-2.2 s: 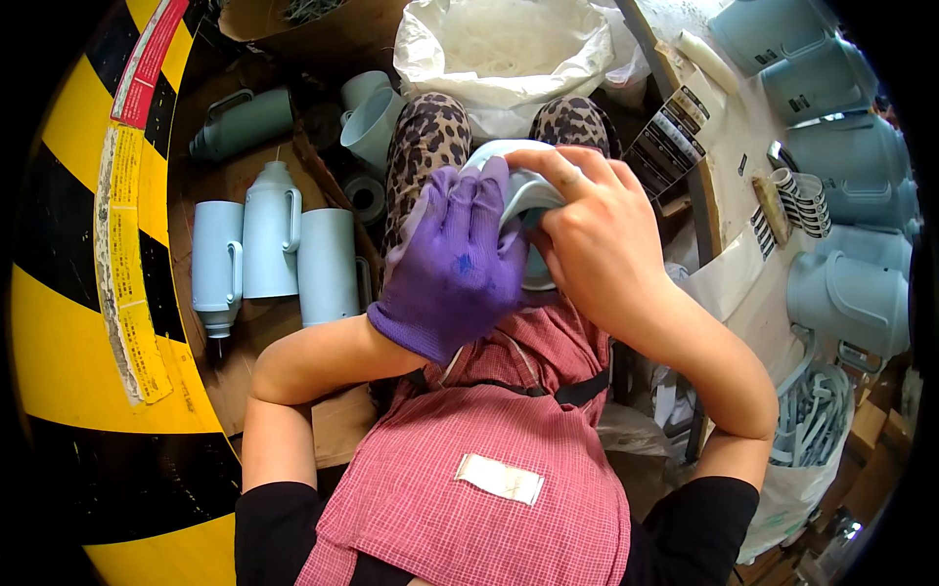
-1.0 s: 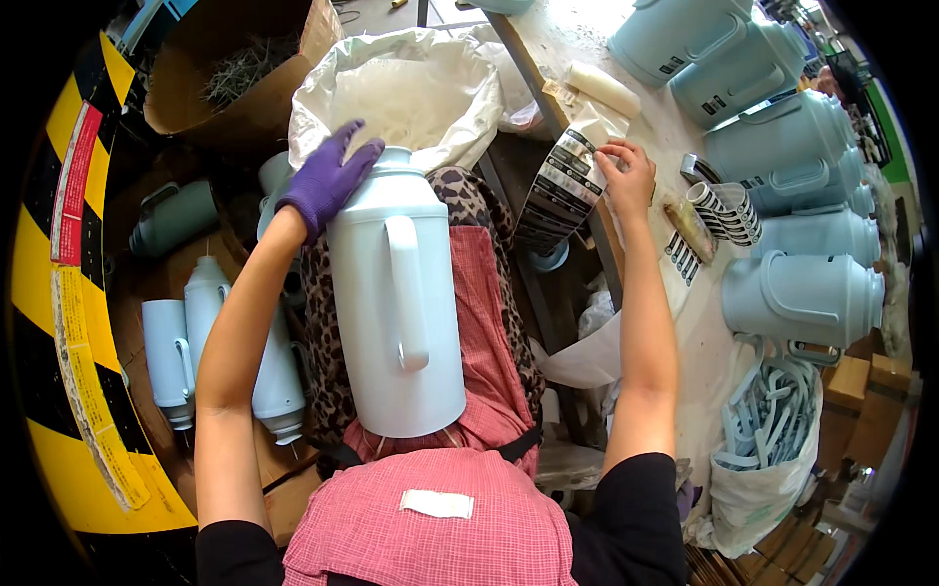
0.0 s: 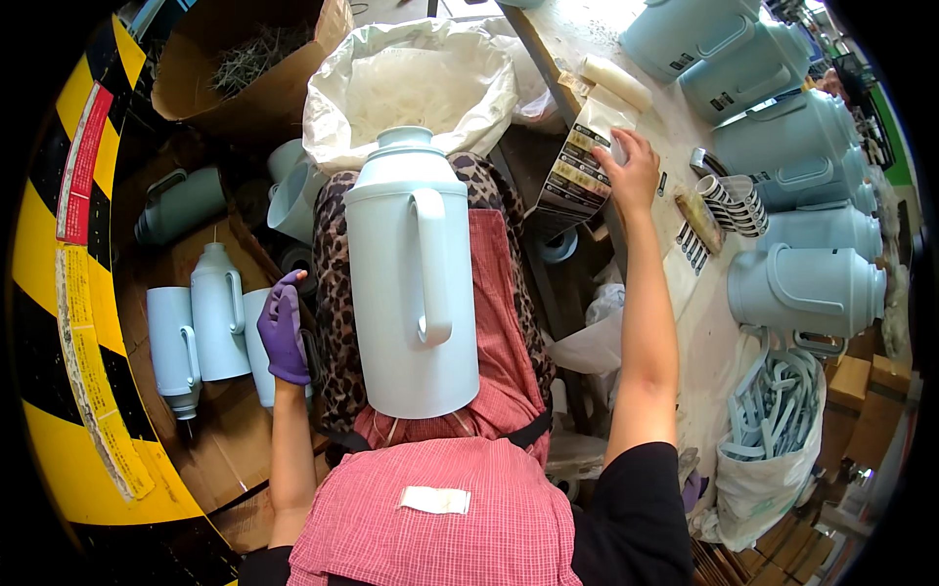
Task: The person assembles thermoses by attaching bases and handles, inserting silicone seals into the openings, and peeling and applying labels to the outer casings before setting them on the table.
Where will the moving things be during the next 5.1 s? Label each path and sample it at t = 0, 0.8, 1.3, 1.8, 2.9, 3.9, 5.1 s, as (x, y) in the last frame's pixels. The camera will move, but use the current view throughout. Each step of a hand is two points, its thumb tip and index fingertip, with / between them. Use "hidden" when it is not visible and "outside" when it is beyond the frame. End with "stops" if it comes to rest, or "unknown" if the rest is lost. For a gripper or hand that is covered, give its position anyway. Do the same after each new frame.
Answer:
light blue thermos casing: (412, 278) (412, 278) (412, 278) (412, 278) (423, 274) (396, 296) (413, 256)
rectangular black and pink label: hidden hidden hidden (608, 153) (441, 380) (414, 395) hidden
backing strip of narrow stickers: (613, 330) (613, 330) (613, 330) (613, 330) (613, 330) (613, 330) (679, 311)
left hand: (288, 289)/(297, 274) (312, 314)/(318, 297) (303, 325)/(308, 306) (314, 324)/(320, 307) (427, 396)/(421, 366) (343, 156)/(361, 134) (602, 362)/(639, 322)
right hand: (600, 145)/(611, 137) (620, 162)/(628, 152) (607, 139)/(613, 135) (610, 138)/(615, 134) (451, 369)/(463, 341) outside (684, 233)/(699, 214)

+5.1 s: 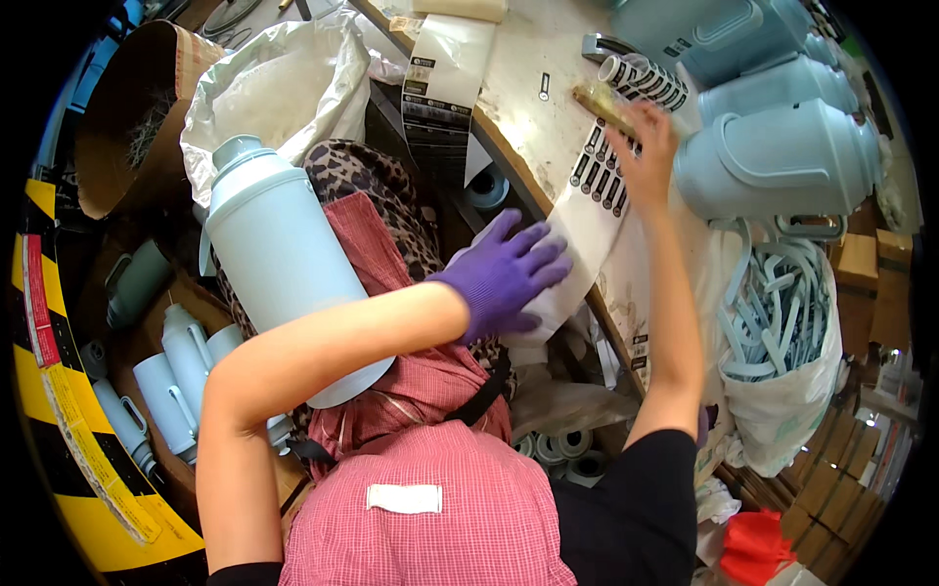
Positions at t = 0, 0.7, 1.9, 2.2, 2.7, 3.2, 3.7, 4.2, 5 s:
light blue thermos casing: (291, 264) (312, 273) (310, 274) (311, 274) (329, 272) (264, 265) (216, 268) (382, 262) (368, 284)
round light blue thermos base: hidden hidden hidden hidden hidden hidden (526, 433) (615, 349) (602, 271)
narrow black sticker: hidden hidden (271, 228) (271, 228) (234, 219) (213, 214) (127, 299) (254, 330) hidden
backing strip of narrow stickers: (575, 234) (565, 258) (577, 246) stops
left hand: (532, 312)/(563, 256) (218, 152)/(227, 145) (250, 235)/(240, 250) (250, 234)/(238, 248) (273, 202)/(234, 164) (225, 149)/(246, 128) (131, 224)/(145, 173) (268, 291)/(254, 255) (168, 424)/(142, 370)
right hand: (603, 138)/(614, 111) (593, 168)/(599, 163) (284, 219)/(292, 214) (283, 218)/(294, 217) (385, 223)/(383, 204) (530, 425)/(537, 419) (537, 443)/(549, 422) (615, 424)/(646, 345) (606, 348)/(588, 284)

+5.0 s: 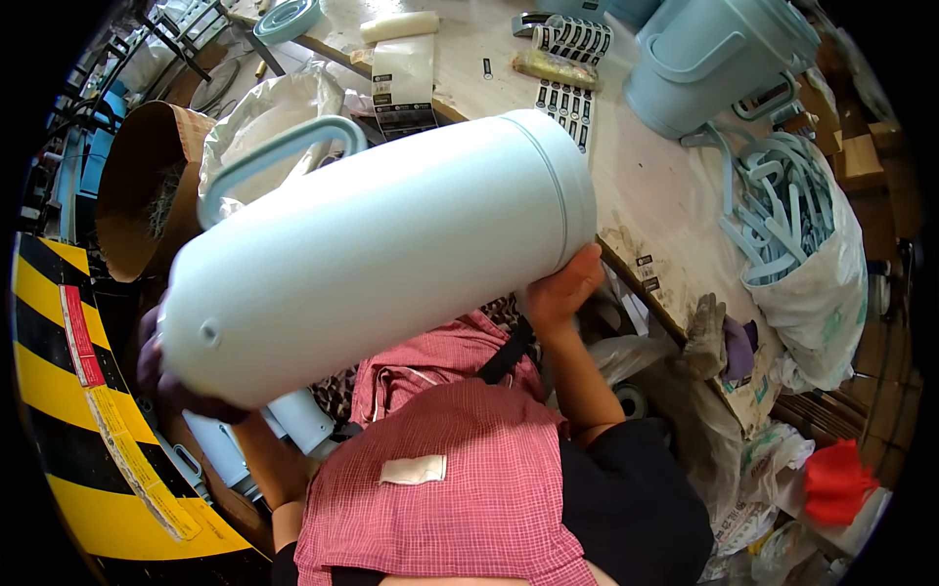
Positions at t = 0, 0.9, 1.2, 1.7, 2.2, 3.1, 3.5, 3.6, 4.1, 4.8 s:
light blue thermos casing: (367, 256) (284, 325) (274, 334) (281, 334) (268, 330) (300, 363) (231, 428) (205, 447) (181, 448) (200, 189)
round light blue thermos base: (560, 188) (411, 328) (400, 327) (406, 328) (390, 317) hidden hidden hidden hidden (366, 337)
light blue U-shaped carrying handle: hidden (708, 151) (693, 145) (688, 150) (699, 145) (192, 210) (249, 269) (247, 270) (245, 266) (356, 273)
tangled light blue handles: hidden (755, 191) (755, 210) (736, 237) (724, 228) stops
narrow black sticker: hidden (258, 384) (237, 394) hidden hidden hidden hidden hidden hidden (212, 144)
left hand: (199, 383)/(180, 339) (151, 350)/(152, 304) (148, 360)/(138, 320) (159, 363)/(138, 294) (131, 373)/(113, 292) (346, 478)/(204, 405) (264, 399)/(268, 377) (272, 386)/(270, 374) (281, 359)/(282, 332) (220, 272)/(200, 250)
right hand: (587, 253)/(558, 208) (715, 185)/(720, 176) (710, 207)/(708, 194) (755, 167)/(755, 152) (746, 142)/(746, 135) (318, 200)/(315, 142) (355, 255)/(349, 181) (355, 258)/(352, 180) (354, 256)/(352, 181) (342, 108)/(326, 123)

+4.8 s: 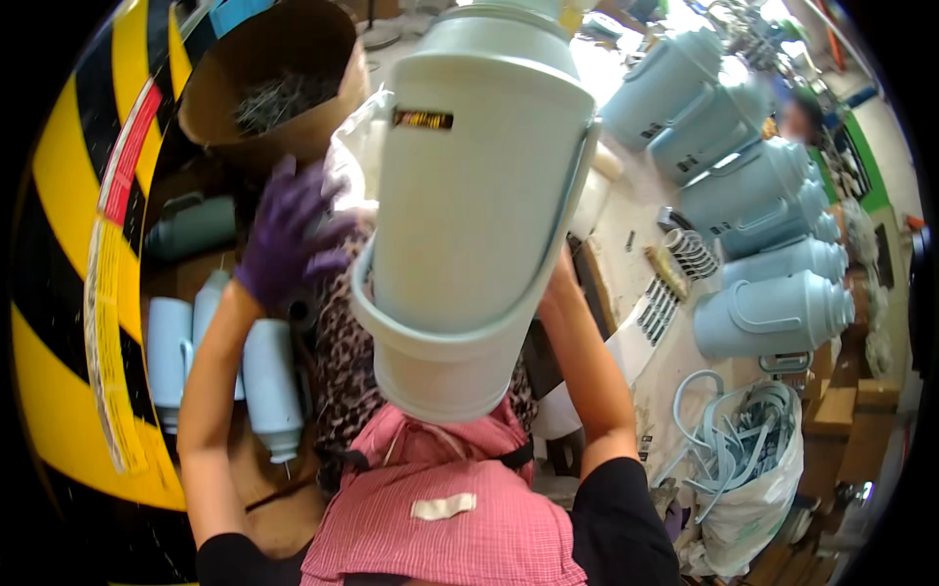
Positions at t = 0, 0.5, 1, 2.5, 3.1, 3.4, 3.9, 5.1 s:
light blue thermos casing: (477, 205) (732, 154) (695, 122) stops
light blue thermos casing: (273, 388) (273, 388) (275, 368) (438, 386) (187, 76) (287, 258) (426, 302) (405, 319)
round light blue thermos base: (437, 393) (660, 176) hidden hidden hidden hidden hidden hidden
light blue U-shaped carrying handle: (462, 337) (713, 123) hidden hidden hidden hidden hidden hidden
translucent silicone seal ring: hidden hidden hidden hidden hidden hidden (440, 175) (423, 295)
left hand: (349, 242)/(349, 208) (273, 310)/(268, 297) (277, 334)/(271, 328) (434, 420)/(451, 302) (200, 100)/(142, 75) (187, 305)/(124, 261) (447, 373)/(409, 278) (429, 358)/(400, 309)
right hand: (553, 206)/(527, 201) (722, 181)/(741, 192) (648, 150)/(662, 144) (438, 417)/(465, 380) (442, 159)/(436, 154) (438, 182)/(438, 185) (438, 185)/(435, 181) (445, 301)/(431, 282)

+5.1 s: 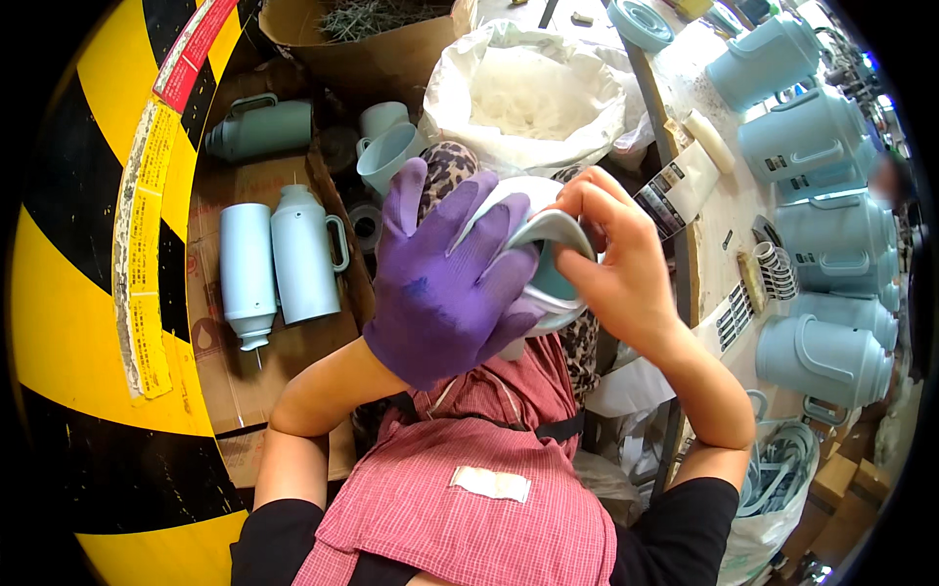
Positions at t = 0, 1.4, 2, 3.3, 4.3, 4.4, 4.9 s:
light blue thermos casing: (528, 256) (553, 256) (550, 248) (531, 209) (509, 252) stops
rectangular black and pink label: hidden hidden hidden hidden hidden (650, 205) (521, 347)
backing strip of rectangular labels: (675, 190) (675, 190) (675, 190) (675, 190) (652, 208) (649, 202) (656, 202)
translucent silicone seal ring: (546, 234) (568, 241) (567, 232) hidden hidden hidden hidden
left hand: (542, 305)/(518, 245) (571, 308)/(525, 253) (579, 296)/(547, 254) (501, 196)/(453, 143) (476, 130)/(474, 113) (464, 255)/(462, 229) (509, 371)/(511, 317)
right hand: (567, 246)/(556, 221) (601, 304)/(600, 287) (578, 255)/(590, 253) (689, 218)/(682, 185) (669, 197)/(672, 195) (652, 252)/(656, 246) (540, 335)/(548, 306)

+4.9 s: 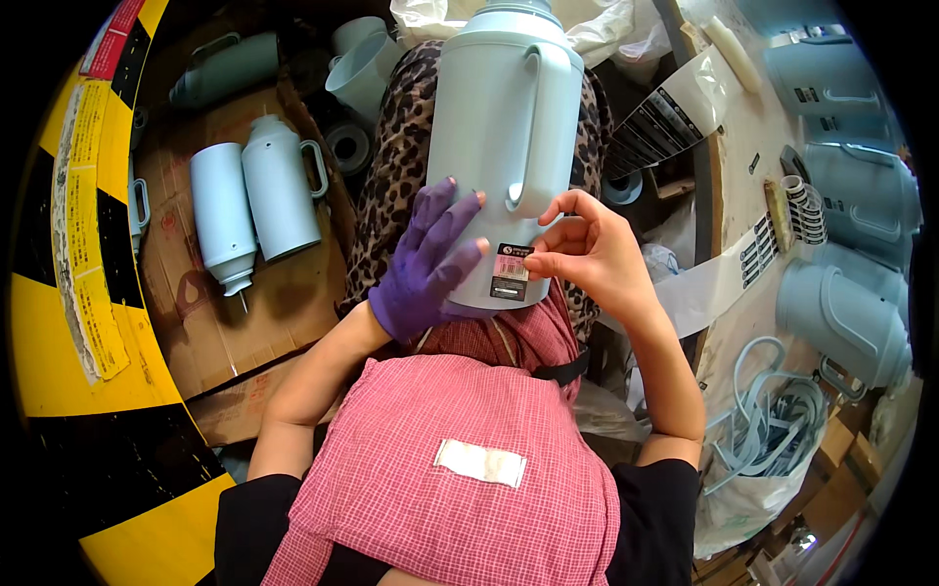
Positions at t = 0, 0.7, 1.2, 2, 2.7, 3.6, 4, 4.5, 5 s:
light blue thermos casing: (503, 154) (480, 148) (515, 167) (521, 130) (503, 126) (414, 122) (416, 148) (537, 107) (555, 109)
round light blue thermos base: hidden hidden hidden hidden hidden (503, 411) (503, 411) (500, 413) (538, 438)
rectangular black and pink label: (511, 272) (467, 249) hidden hidden hidden hidden hidden hidden hidden
narrow black sticker: hidden hidden hidden (569, 160) (544, 76) (395, 19) (355, 59) (406, 14) (434, 12)
left hand: (498, 301)/(496, 236) (407, 26)/(421, 3) outside (464, 84)/(485, 81) (530, 58)/(491, 65) outside outside outside (469, 1)/outside
right hand: (534, 258)/(544, 222) (757, 254)/(764, 246) (750, 241)/(756, 235) (598, 167)/(607, 160) (560, 78)/(565, 80) (615, 417)/(607, 418) (491, 400)/(497, 408) (494, 414)/(499, 430) (553, 443)/(552, 436)

